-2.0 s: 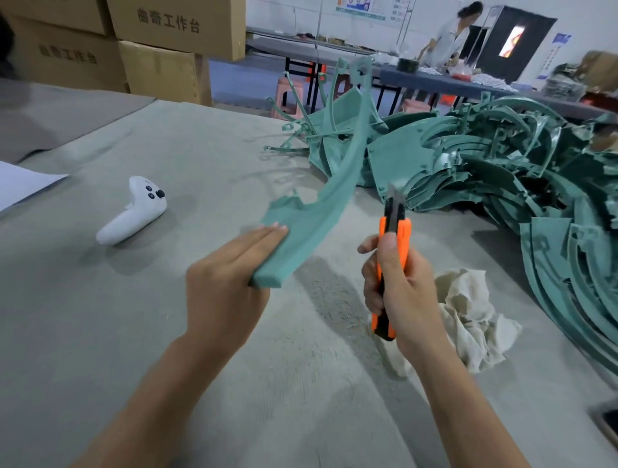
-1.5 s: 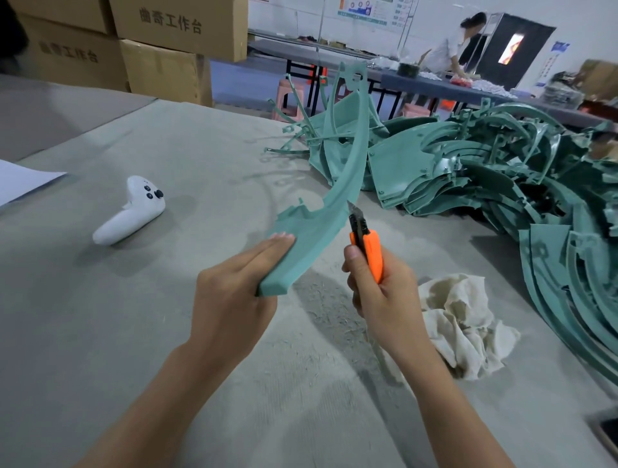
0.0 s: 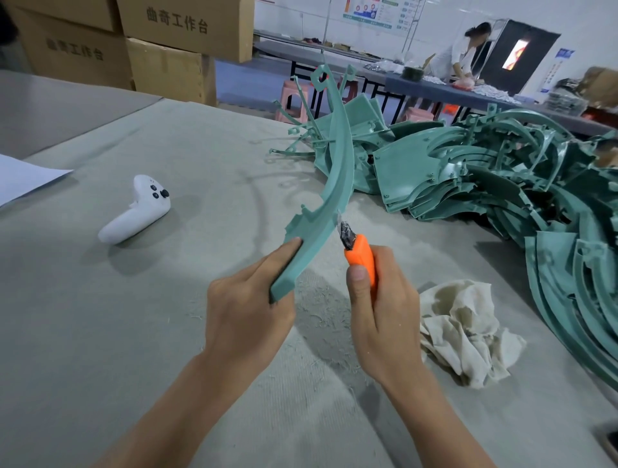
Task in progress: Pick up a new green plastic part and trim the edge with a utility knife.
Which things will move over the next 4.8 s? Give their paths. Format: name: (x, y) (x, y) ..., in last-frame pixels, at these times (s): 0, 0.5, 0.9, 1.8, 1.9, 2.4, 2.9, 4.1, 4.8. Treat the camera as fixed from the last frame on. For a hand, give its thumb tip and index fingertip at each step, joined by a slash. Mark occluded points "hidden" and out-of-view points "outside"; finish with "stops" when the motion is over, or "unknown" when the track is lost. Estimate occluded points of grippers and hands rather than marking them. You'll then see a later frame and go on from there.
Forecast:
curved green plastic part: (319, 227) (324, 229) (325, 231) (328, 231) (324, 229) (327, 230) (322, 231) (325, 234) (324, 240)
orange utility knife: (362, 264) (370, 263) (372, 261) (377, 260) (372, 265) (373, 265) (367, 262) (372, 261) (372, 265)
left hand: (279, 272)/(290, 240) (289, 283)/(301, 251) (290, 279)/(300, 254) (289, 270)/(282, 283) (287, 268)/(284, 277) (296, 266)/(285, 284) (297, 265)/(278, 290) (304, 269)/(289, 292) (313, 265)/(326, 292)
right hand: (359, 260)/(352, 268) (364, 255)/(357, 266) (367, 252)/(361, 269) (370, 250)/(365, 266) (364, 255)/(360, 269) (366, 255)/(360, 267) (360, 254)/(356, 268) (365, 249)/(360, 262) (368, 255)/(358, 264)

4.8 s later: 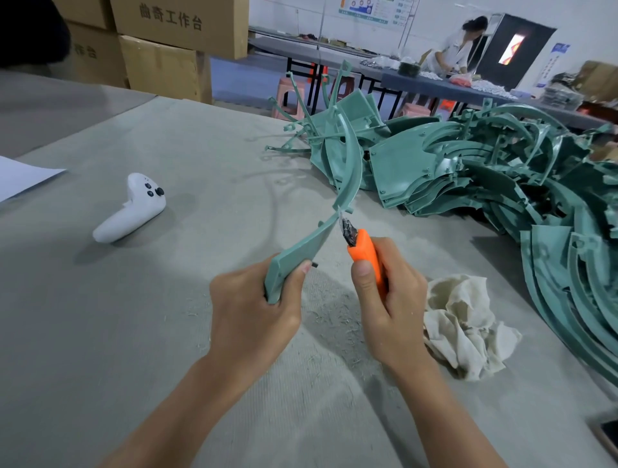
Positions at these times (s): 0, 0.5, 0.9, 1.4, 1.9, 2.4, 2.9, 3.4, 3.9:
orange utility knife: (368, 261) (371, 258) (365, 257) (391, 241) (393, 264) (368, 260) (369, 256) (370, 262) (376, 242)
left hand: (308, 261)/(321, 288) (306, 264)/(272, 310) (306, 264)/(275, 306) (308, 264)/(275, 314) (285, 272)/(299, 243) (289, 281)/(302, 253) (282, 281)/(295, 250) (282, 288)/(296, 255) (298, 274)/(303, 264)
right hand: (363, 251)/(354, 260) (366, 249)/(359, 257) (359, 249)/(355, 258) (378, 229)/(371, 251) (410, 237)/(367, 249) (382, 245)/(350, 266) (380, 246)/(353, 254) (376, 253)/(354, 274) (389, 233)/(366, 260)

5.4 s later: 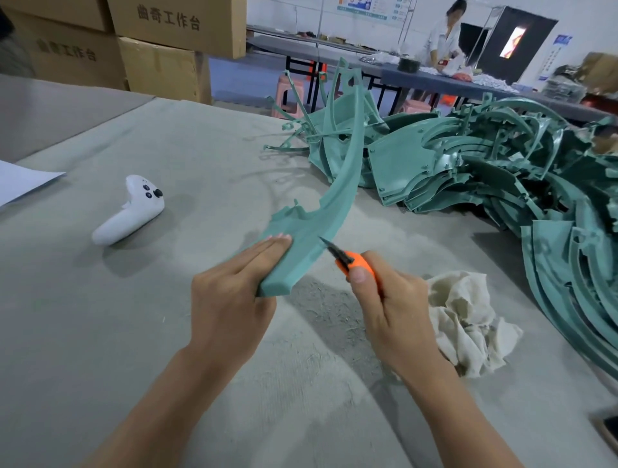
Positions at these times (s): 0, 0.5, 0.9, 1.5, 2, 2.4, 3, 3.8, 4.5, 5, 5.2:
curved green plastic part: (309, 230) (312, 232) (308, 231) (309, 230) (317, 231) (310, 229) (316, 228) (323, 249) (307, 242) (286, 242) (292, 247)
orange utility knife: (359, 269) (368, 264) (356, 271) (353, 268) (342, 277) (333, 272) (358, 247) (399, 233) (366, 243) (329, 262) (337, 259)
left hand: (253, 276)/(284, 235) (251, 277)/(285, 237) (250, 284)/(285, 234) (273, 281)/(292, 243) (275, 275)/(290, 241) (286, 255)/(293, 252) (289, 257)/(295, 254) (305, 264)/(295, 290) (301, 255)/(293, 275) (290, 256)/(270, 289) (309, 258)/(291, 282)
right hand: (358, 258)/(356, 282) (365, 250)/(362, 281) (356, 260)/(355, 288) (357, 253)/(350, 287) (351, 262)/(341, 291) (337, 262)/(330, 292) (363, 237)/(342, 269) (412, 216)/(388, 252) (369, 239)/(348, 254) (318, 256)/(317, 244) (325, 255)/(329, 242)

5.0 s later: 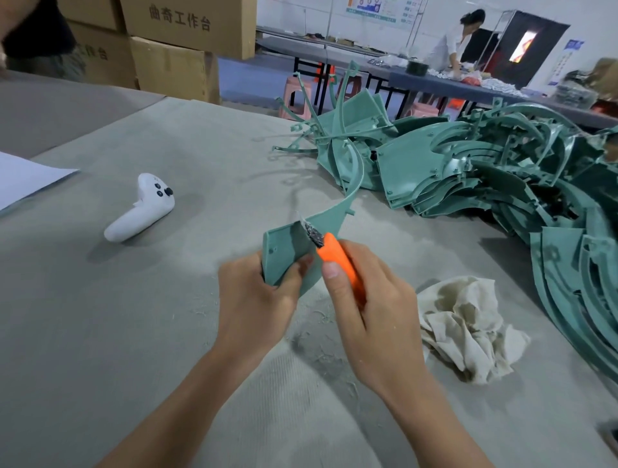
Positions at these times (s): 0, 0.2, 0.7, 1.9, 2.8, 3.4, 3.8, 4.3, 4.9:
curved green plastic part: (297, 243) (302, 248) (309, 251) (302, 253) (317, 243) (313, 246) (322, 237) (318, 240) (325, 241)
orange utility knife: (340, 264) (348, 261) (364, 252) (344, 261) (371, 265) (355, 288) (386, 279) (360, 291) (389, 282)
left hand: (300, 257)/(281, 289) (319, 260)/(301, 283) (323, 265)/(319, 265) (322, 265)/(316, 276) (306, 258)/(281, 292) (304, 261)/(281, 295) (305, 257)/(295, 259) (294, 265)/(302, 263) (279, 282)/(300, 248)
right hand: (330, 258)/(327, 245) (336, 257)/(339, 244) (350, 248)/(364, 237) (333, 255)/(345, 249) (358, 256)/(350, 257) (357, 258)/(333, 294) (389, 240)/(360, 282) (369, 257)/(346, 302) (391, 241)/(369, 288)

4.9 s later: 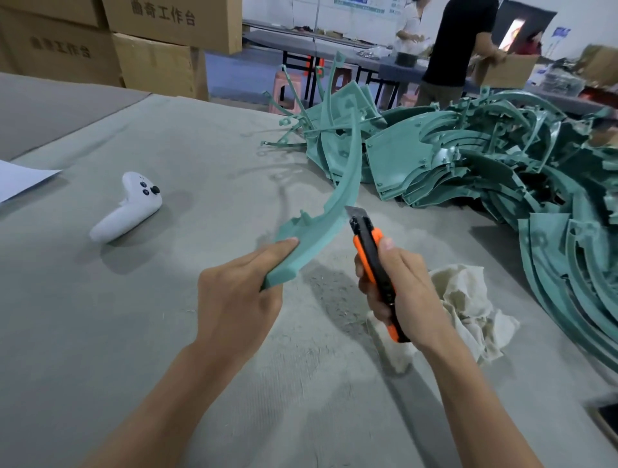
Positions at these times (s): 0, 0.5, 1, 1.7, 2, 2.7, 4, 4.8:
curved green plastic part: (313, 234) (306, 231) (296, 227) (344, 242) (321, 284) (298, 240) (265, 221) (263, 225)
orange utility knife: (377, 272) (391, 266) (379, 282) (407, 274) (398, 272) (374, 250) (302, 303) (299, 301)
left hand: (268, 276)/(287, 241) (270, 273)/(286, 251) (250, 288)/(276, 235) (326, 262)/(285, 194) (293, 281)/(309, 279) (278, 246)/(285, 249) (249, 234)/(244, 241) (246, 234)/(238, 245)
right hand: (378, 231)/(358, 279) (396, 228)/(368, 266) (356, 257)/(355, 276) (380, 252)/(384, 254) (358, 261)/(364, 270) (352, 244)/(350, 272) (280, 299)/(301, 305) (275, 300)/(298, 306)

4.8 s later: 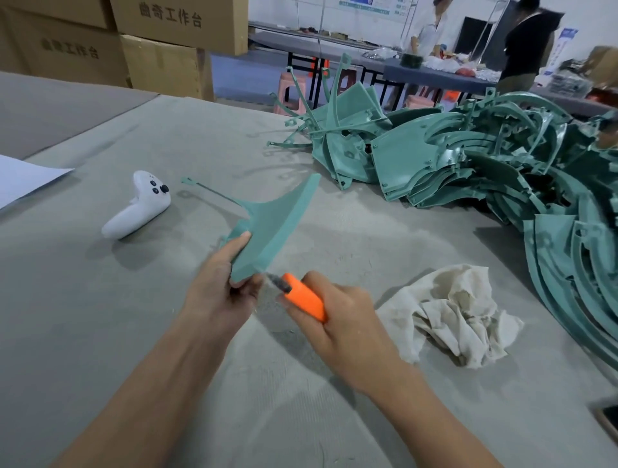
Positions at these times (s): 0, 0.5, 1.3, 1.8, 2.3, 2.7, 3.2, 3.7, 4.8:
curved green plastic part: (270, 224) (299, 235) (281, 227) (288, 231) (276, 226) (292, 230) (294, 231) (298, 231) (270, 212)
orange utility knife: (305, 298) (374, 243) (346, 260) (319, 287) (297, 299) (362, 239) (340, 253) (369, 238) (403, 253)
left hand: (253, 233)/(246, 243) (280, 239)/(286, 237) (262, 236)/(256, 242) (270, 252)/(275, 240) (257, 243)/(257, 249) (275, 245)/(275, 243) (274, 256)/(285, 245) (275, 256)/(282, 241) (256, 235)/(255, 223)
right hand: (282, 297)/(304, 304) (353, 233)/(355, 264) (319, 253)/(318, 275) (296, 281)/(304, 289) (275, 294)/(291, 303) (343, 232)/(346, 262) (321, 247)/(324, 264) (348, 228)/(348, 259) (378, 246)/(379, 271)

